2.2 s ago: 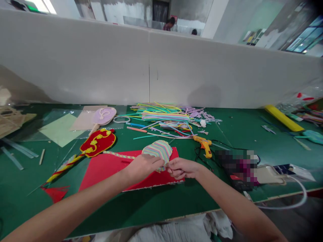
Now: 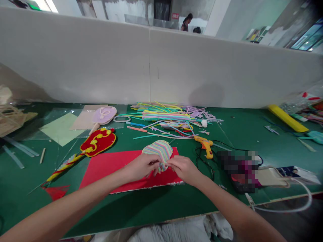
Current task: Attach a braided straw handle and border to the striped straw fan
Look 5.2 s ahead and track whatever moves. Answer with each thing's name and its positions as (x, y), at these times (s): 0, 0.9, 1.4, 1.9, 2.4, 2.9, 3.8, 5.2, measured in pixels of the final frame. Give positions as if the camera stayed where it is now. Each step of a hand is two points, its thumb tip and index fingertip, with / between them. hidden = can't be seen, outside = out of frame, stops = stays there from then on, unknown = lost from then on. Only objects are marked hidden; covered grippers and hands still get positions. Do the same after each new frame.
twisted pastel pipe-cleaner braid: (166, 164) (129, 166) (125, 168) (165, 168) (123, 168) (125, 165) (164, 170) (123, 176)
left hand: (160, 166)/(160, 170) (160, 170)/(160, 171) (159, 172)/(160, 173) (170, 168)/(161, 172) (158, 164)/(159, 163) (154, 165)/(156, 167) (167, 171)/(162, 177) (158, 166)/(161, 169)
right hand: (169, 164)/(166, 166) (168, 172)/(171, 178) (167, 175)/(170, 181) (171, 169)/(166, 166) (169, 157)/(167, 168) (168, 166)/(168, 171) (171, 171)/(167, 173) (170, 165)/(170, 171)

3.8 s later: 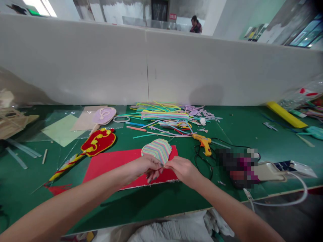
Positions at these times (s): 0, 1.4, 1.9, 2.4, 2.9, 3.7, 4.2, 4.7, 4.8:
twisted pastel pipe-cleaner braid: (163, 167) (122, 173) (165, 162) (121, 157) (165, 167) (125, 167) (166, 158) (158, 168) (167, 157)
left hand: (165, 168)/(161, 173) (157, 163)/(159, 166) (162, 163)/(162, 166) (157, 165)/(159, 165) (161, 168)/(160, 174) (155, 161)/(159, 160) (164, 157)/(160, 165) (164, 134)/(164, 137) (166, 131)/(165, 134)
right hand: (169, 167)/(165, 170) (168, 162)/(169, 168) (167, 161)/(169, 168) (165, 160)/(167, 168) (170, 166)/(167, 170) (170, 151)/(169, 157) (168, 153)/(169, 157) (175, 139)/(168, 144) (171, 141)/(166, 146)

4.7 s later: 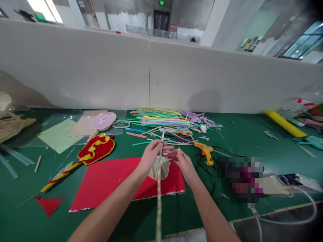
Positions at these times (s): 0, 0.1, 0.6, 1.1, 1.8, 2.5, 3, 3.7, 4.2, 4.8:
twisted pastel pipe-cleaner braid: (159, 180) (170, 168) (174, 165) (161, 146) (169, 174) (169, 170) (167, 165) (164, 156) (166, 146) (173, 138)
left hand: (166, 143)/(166, 146) (169, 140)/(168, 143) (166, 135)/(170, 137) (162, 136)/(163, 141) (152, 132)/(162, 133) (156, 132)/(159, 137) (158, 134)/(166, 136) (163, 137)/(165, 138) (169, 144)/(165, 152) (129, 129)/(129, 136)
right hand: (178, 149)/(170, 153) (174, 151)/(168, 155) (171, 150)/(165, 155) (162, 150)/(158, 155) (163, 153)/(162, 158) (160, 149)/(157, 156) (161, 146)/(159, 152) (160, 151)/(157, 154) (175, 136)/(171, 143) (210, 131)/(205, 133)

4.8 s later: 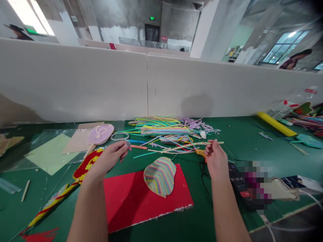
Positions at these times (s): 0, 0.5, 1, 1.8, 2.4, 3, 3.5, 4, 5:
twisted pastel pipe-cleaner braid: (177, 149) (170, 155) (173, 154) (171, 158) (175, 158) (170, 154) (174, 155) (178, 163) (178, 160)
left hand: (132, 144)/(131, 151) (171, 159)/(171, 154) (167, 160)/(170, 158) (172, 162)/(173, 161) (171, 161)/(173, 168) (166, 157)/(167, 157) (170, 160)/(169, 160) (178, 163)/(173, 170) (176, 162)/(174, 172)
right hand: (214, 140)/(209, 142) (186, 146)/(181, 148) (178, 150)/(176, 153) (181, 149)/(180, 153) (183, 150)/(180, 154) (188, 147)/(183, 149) (181, 150)/(177, 151) (185, 152)/(181, 158) (182, 153)/(178, 158)

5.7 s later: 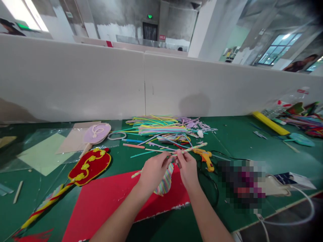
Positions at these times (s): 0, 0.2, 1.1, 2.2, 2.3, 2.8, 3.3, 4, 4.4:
twisted pastel pipe-cleaner braid: (172, 157) (172, 157) (174, 160) (175, 161) (174, 163) (176, 157) stops
left hand: (170, 159)/(171, 161) (170, 161)/(170, 160) (173, 163)/(174, 162) (174, 160)/(172, 172) (175, 161)/(171, 173) (170, 163)/(170, 162) (170, 164)/(172, 168) (170, 162)/(174, 167) (172, 163)/(171, 163)
right hand: (179, 150)/(175, 153) (179, 150)/(176, 157) (183, 149)/(179, 155) (183, 152)/(179, 158) (183, 153)/(180, 159) (182, 150)/(180, 159) (184, 150)/(178, 157) (187, 150)/(180, 154) (181, 152)/(177, 158)

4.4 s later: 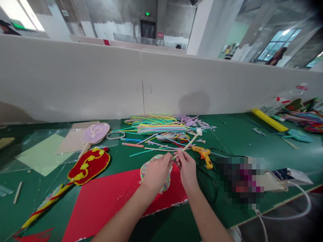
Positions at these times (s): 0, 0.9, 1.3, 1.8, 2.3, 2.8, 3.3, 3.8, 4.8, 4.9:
twisted pastel pipe-cleaner braid: (176, 156) (177, 163) (176, 153) (178, 156) (186, 154) (182, 156) (184, 162) (182, 156) (179, 150) (175, 152)
left hand: (171, 161)/(170, 161) (179, 163)/(178, 168) (170, 159)/(172, 158) (170, 162)/(172, 167) (180, 164)/(179, 171) (172, 162)/(172, 163) (183, 166)/(180, 172) (172, 160)/(173, 161) (170, 159)/(169, 162) (166, 159)/(167, 160)
right hand: (179, 150)/(176, 156) (184, 151)/(181, 159) (183, 147)/(178, 150) (182, 149)/(178, 155) (186, 150)/(184, 158) (182, 151)/(181, 160) (186, 153)/(184, 160) (181, 152)/(180, 158) (176, 151)/(172, 152) (176, 149)/(172, 152)

